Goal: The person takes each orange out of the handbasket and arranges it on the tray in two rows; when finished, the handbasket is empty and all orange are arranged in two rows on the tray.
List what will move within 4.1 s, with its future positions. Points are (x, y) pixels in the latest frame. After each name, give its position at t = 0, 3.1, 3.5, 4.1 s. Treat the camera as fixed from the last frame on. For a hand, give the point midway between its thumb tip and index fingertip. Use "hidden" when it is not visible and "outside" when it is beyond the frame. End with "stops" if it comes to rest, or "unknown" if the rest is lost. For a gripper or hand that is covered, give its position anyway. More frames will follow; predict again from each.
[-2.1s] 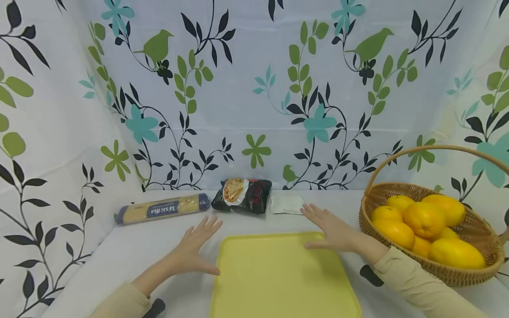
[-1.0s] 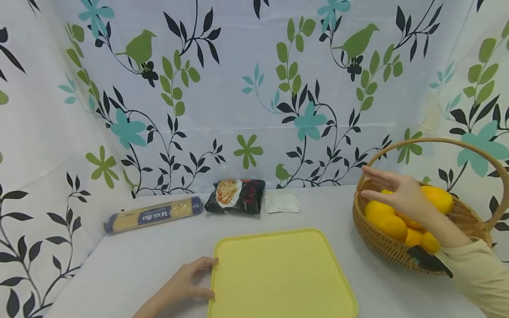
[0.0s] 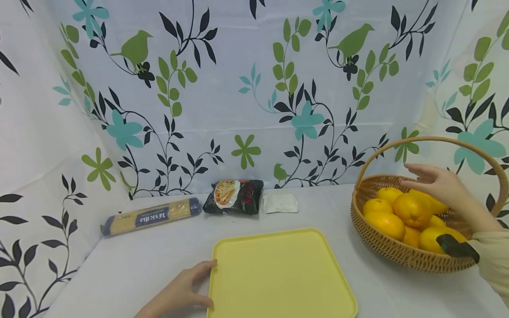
orange: (413, 209) (416, 190) (410, 190) (385, 191)
right hand: (400, 173) (415, 184) (408, 183) (384, 183)

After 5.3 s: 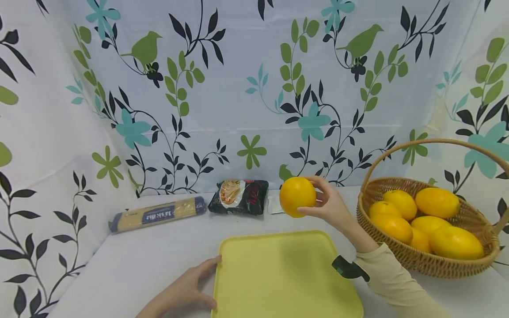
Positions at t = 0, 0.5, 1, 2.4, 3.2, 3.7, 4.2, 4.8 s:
orange: (297, 197) (271, 208) (254, 219) (234, 235) (232, 239) stops
right hand: (297, 194) (270, 202) (253, 213) (233, 231) (231, 235) (231, 234) (237, 223) (261, 200)

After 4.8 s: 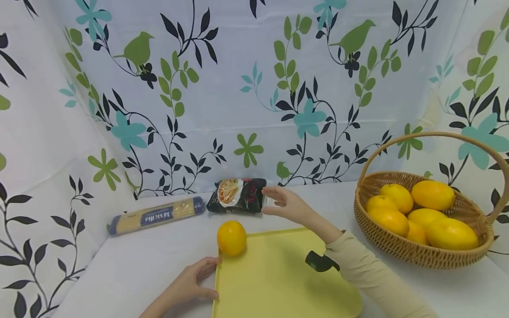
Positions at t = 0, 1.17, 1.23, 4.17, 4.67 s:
orange: (433, 195) (433, 195) (433, 195) (427, 187) (415, 185)
right hand: (258, 198) (374, 160) (379, 159) (424, 179) unknown

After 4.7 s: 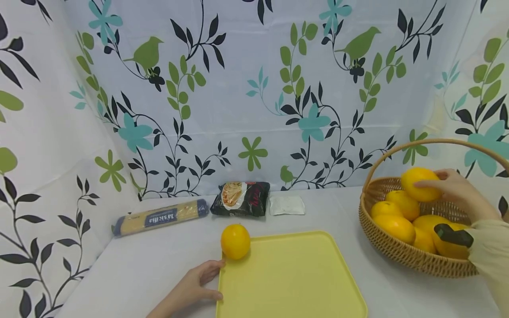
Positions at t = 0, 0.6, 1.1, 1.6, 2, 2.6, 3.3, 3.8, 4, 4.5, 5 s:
orange: (421, 190) (404, 186) (362, 196) (318, 208) (295, 212) (272, 225) (266, 236) stops

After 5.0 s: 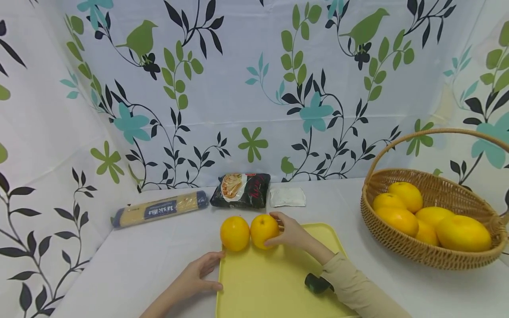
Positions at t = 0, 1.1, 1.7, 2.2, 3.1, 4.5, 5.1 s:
orange: (464, 233) (464, 233) (464, 233) (464, 233) (463, 234) (451, 216) (447, 205)
right hand: (263, 226) (333, 180) (413, 165) (430, 190) (444, 218) (434, 206) (447, 196)

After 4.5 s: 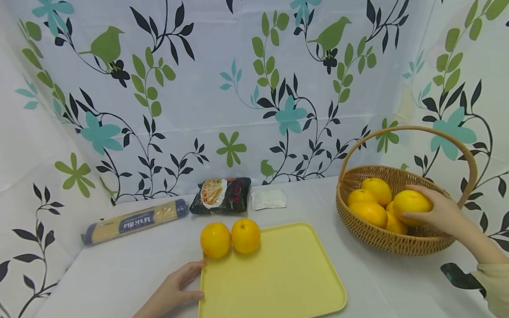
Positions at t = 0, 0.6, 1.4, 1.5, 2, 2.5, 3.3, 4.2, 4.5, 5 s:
orange: (413, 208) (409, 197) (380, 186) (373, 185) (339, 186) (303, 201) (281, 214) (274, 228) stops
right hand: (400, 199) (410, 189) (384, 179) (378, 178) (340, 177) (303, 192) (278, 208) (270, 223) stops

